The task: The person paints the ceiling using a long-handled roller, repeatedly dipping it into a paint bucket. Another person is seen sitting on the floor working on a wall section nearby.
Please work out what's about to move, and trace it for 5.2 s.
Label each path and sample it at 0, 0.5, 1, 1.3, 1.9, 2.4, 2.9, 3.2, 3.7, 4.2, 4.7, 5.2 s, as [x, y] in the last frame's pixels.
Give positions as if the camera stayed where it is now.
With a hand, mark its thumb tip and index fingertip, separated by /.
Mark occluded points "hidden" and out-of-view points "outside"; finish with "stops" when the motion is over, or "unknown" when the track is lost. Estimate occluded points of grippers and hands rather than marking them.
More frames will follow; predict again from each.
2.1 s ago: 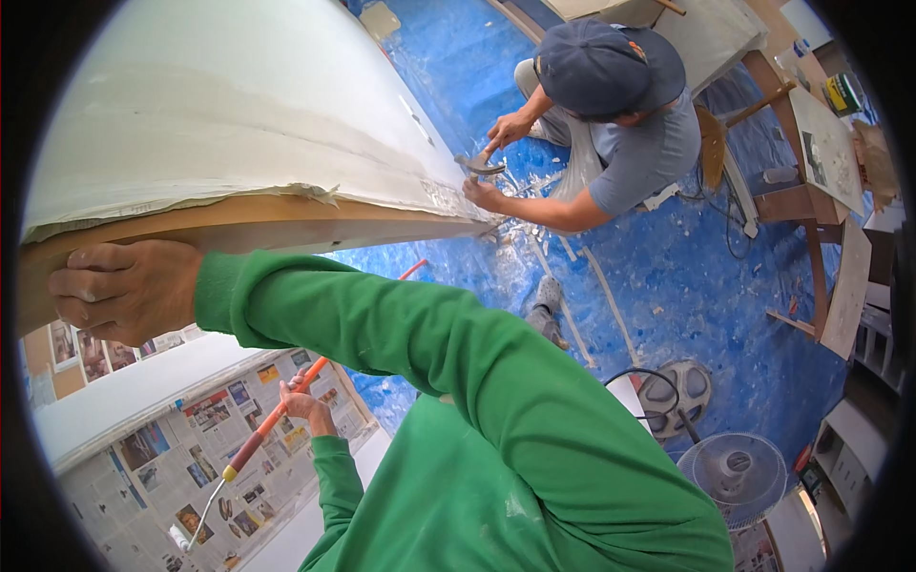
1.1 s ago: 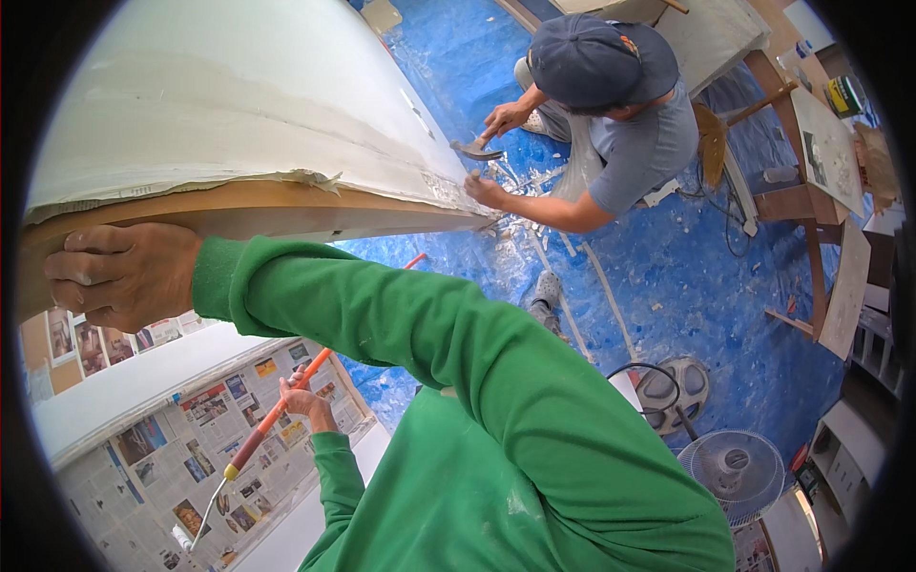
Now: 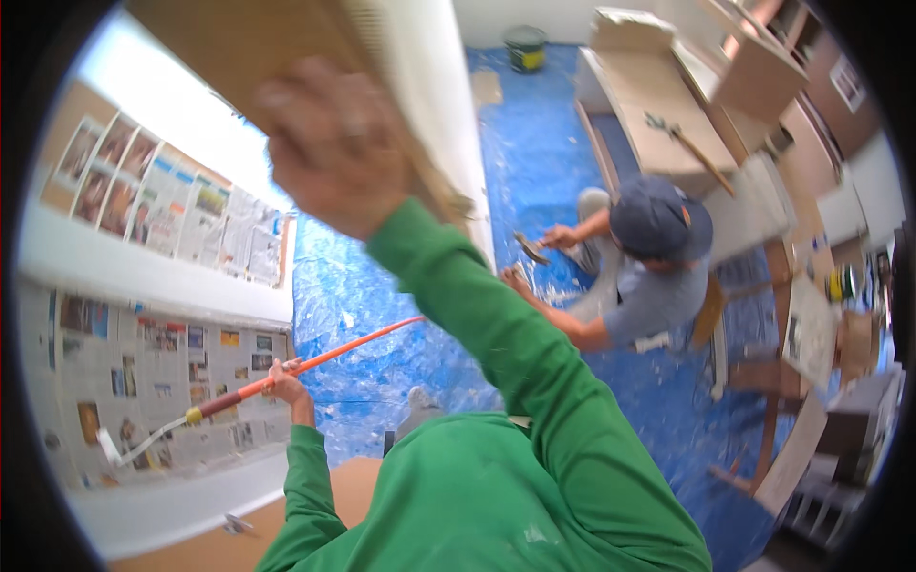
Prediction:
paint roller with long orange pole: [286, 373] [283, 390] [277, 386] [276, 370] [264, 335] [268, 303] [287, 285] [266, 272] [264, 261] [289, 256] [275, 271] [291, 278]
left hand: [275, 363]/[284, 371] [274, 376]/[283, 386] [267, 374]/[274, 384] [268, 358]/[275, 368] [265, 323]/[271, 330] [273, 293]/[276, 298] [277, 282]/[280, 284] [263, 268]/[268, 278] [268, 253]/[272, 264] [291, 251]/[294, 261] [293, 271]/[295, 277] [314, 297]/[316, 297]
right hand: [275, 154]/[282, 152] [314, 130]/[310, 110] [403, 264]/[409, 230] [442, 287]/[453, 274] [389, 302]/[399, 295] [300, 325]/[301, 303] [301, 300]/[317, 298] [305, 312]/[324, 310] [418, 364]/[451, 359] [344, 321]/[359, 314] [259, 290]/[272, 270] [259, 278]/[263, 276]

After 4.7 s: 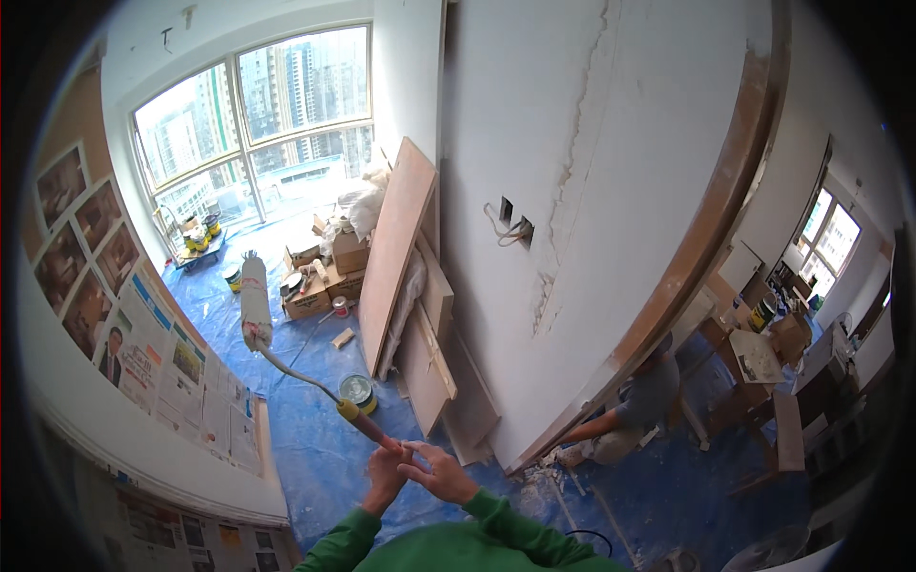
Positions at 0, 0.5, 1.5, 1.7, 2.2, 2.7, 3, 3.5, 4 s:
paint roller with long orange pole: [396, 449] [406, 456] [444, 410] [442, 411] [449, 411] [448, 406] [449, 396] [444, 396] [385, 346]
left hand: [409, 448]/[405, 455] [418, 475]/[412, 476] outside outside outside outside outside [361, 561]/[362, 562] [280, 507]/[282, 507]
right hand: [405, 468]/[409, 446] [391, 456]/[395, 453] [438, 397]/[442, 399] [435, 401]/[439, 401] [441, 400]/[444, 397] [440, 394]/[441, 392] [441, 387]/[441, 386] [434, 397]/[437, 395] [378, 354]/[385, 353]

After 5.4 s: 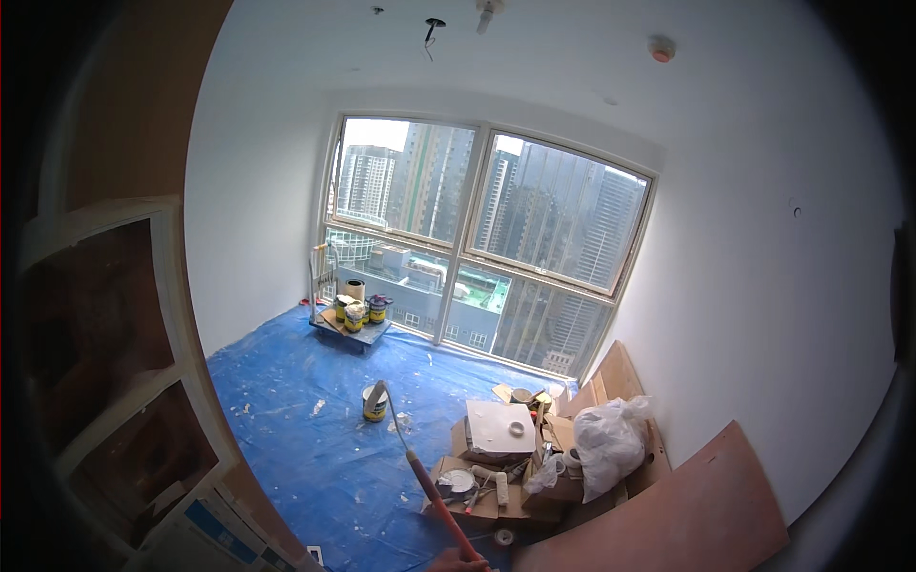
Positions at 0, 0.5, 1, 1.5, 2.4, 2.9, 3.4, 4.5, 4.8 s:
paint roller with long orange pole: [469, 552] [422, 439] [400, 402] [344, 354] [379, 288] [397, 274] [410, 283] [427, 341] [438, 325]
left hand: [487, 559]/[486, 563] [429, 428]/[422, 437] [401, 390]/[400, 393] [330, 333]/[330, 338] [383, 294]/[386, 299] [396, 279]/[399, 284] [394, 281]/[394, 288] [390, 343]/[389, 349] [405, 349]/[403, 357]
right hand: outside [514, 563]/[519, 565] [496, 473]/[503, 474] [479, 434]/[484, 435] [429, 376]/[438, 383] [384, 349]/[387, 356] [359, 328]/[359, 338] [342, 327]/[340, 334] [360, 324]/[356, 331]

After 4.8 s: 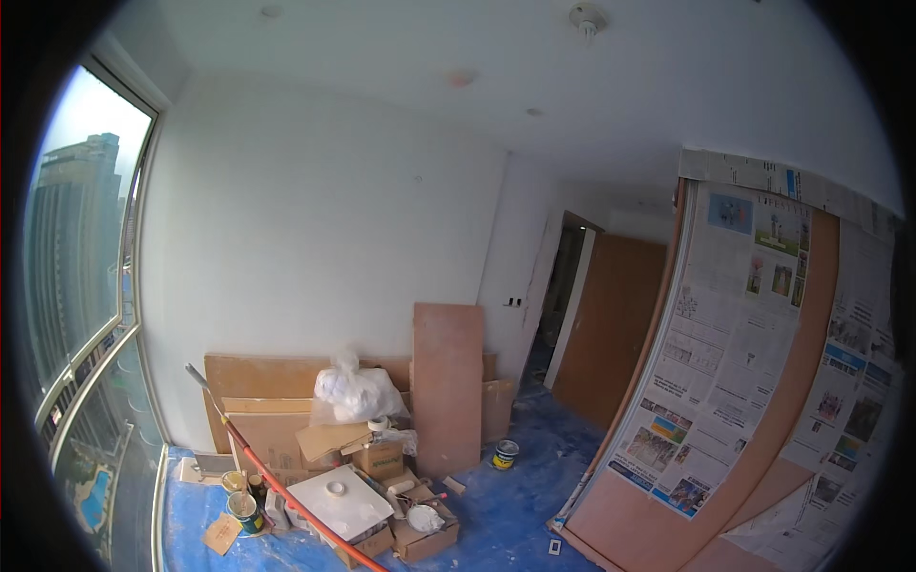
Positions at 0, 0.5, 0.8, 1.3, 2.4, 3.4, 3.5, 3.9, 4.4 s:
paint roller with long orange pole: [351, 549] outside outside outside outside outside outside outside outside

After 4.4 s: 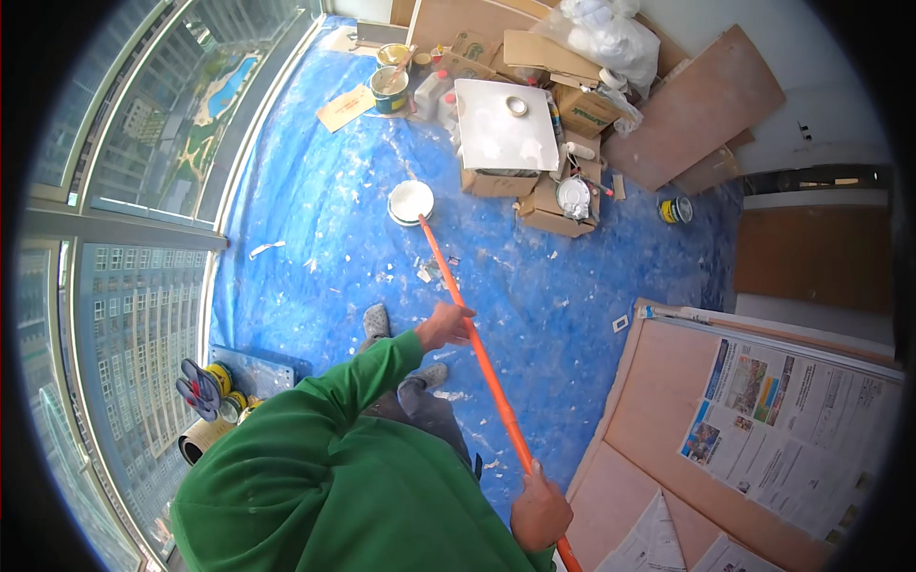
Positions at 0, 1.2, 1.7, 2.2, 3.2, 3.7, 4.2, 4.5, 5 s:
paint roller with long orange pole: [471, 329] [484, 352] [478, 344] [469, 331] [471, 359] [567, 266] hidden hidden hidden
left hand: [470, 309]/[468, 314] [477, 316]/[473, 317] [476, 316]/[473, 314] [468, 315]/[468, 317] [467, 371]/[474, 356] [587, 309]/[584, 302] unknown
right hand: [527, 478]/[537, 461] [536, 476]/[538, 449] [534, 488]/[535, 463] [520, 495]/[524, 473] [539, 526]/[534, 514] [533, 460]/[531, 450] [529, 366]/[518, 357] [546, 287]/[533, 277] [562, 284]/[544, 269]

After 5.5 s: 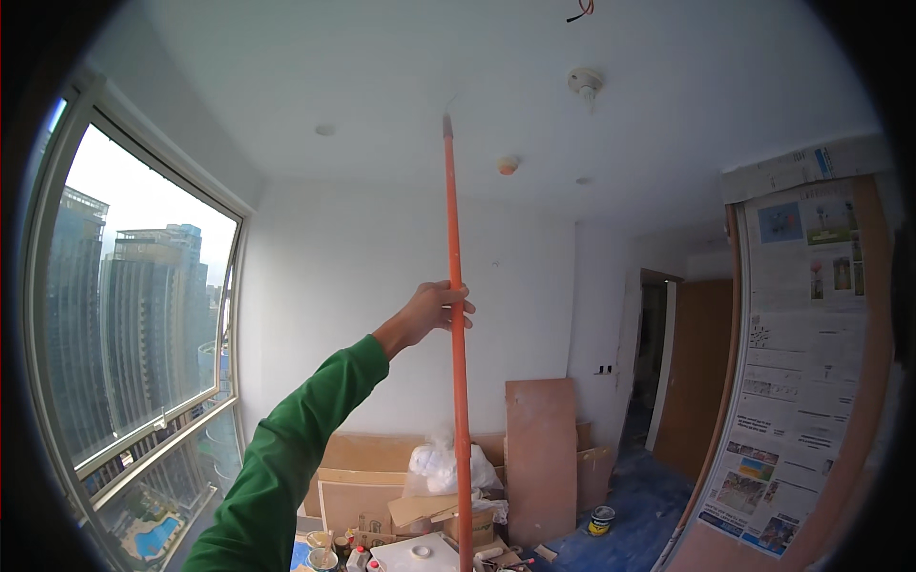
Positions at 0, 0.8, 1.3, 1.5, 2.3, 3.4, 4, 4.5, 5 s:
paint roller with long orange pole: [457, 293] [435, 305] [423, 311] [423, 313] [464, 316] [503, 337] [463, 326] [450, 338] [434, 327]
left hand: [464, 287]/[469, 298] [444, 294]/[442, 298] [431, 298]/[430, 303] [430, 300]/[431, 305] [471, 309]/[468, 319] [505, 359]/[502, 364] [466, 323]/[465, 331] [459, 338]/[453, 345] [444, 322]/[440, 329]
right hand: outside outside [422, 522]/[418, 531] [424, 542]/[413, 552] outside outside outside [467, 565]/outside [450, 510]/[435, 534]

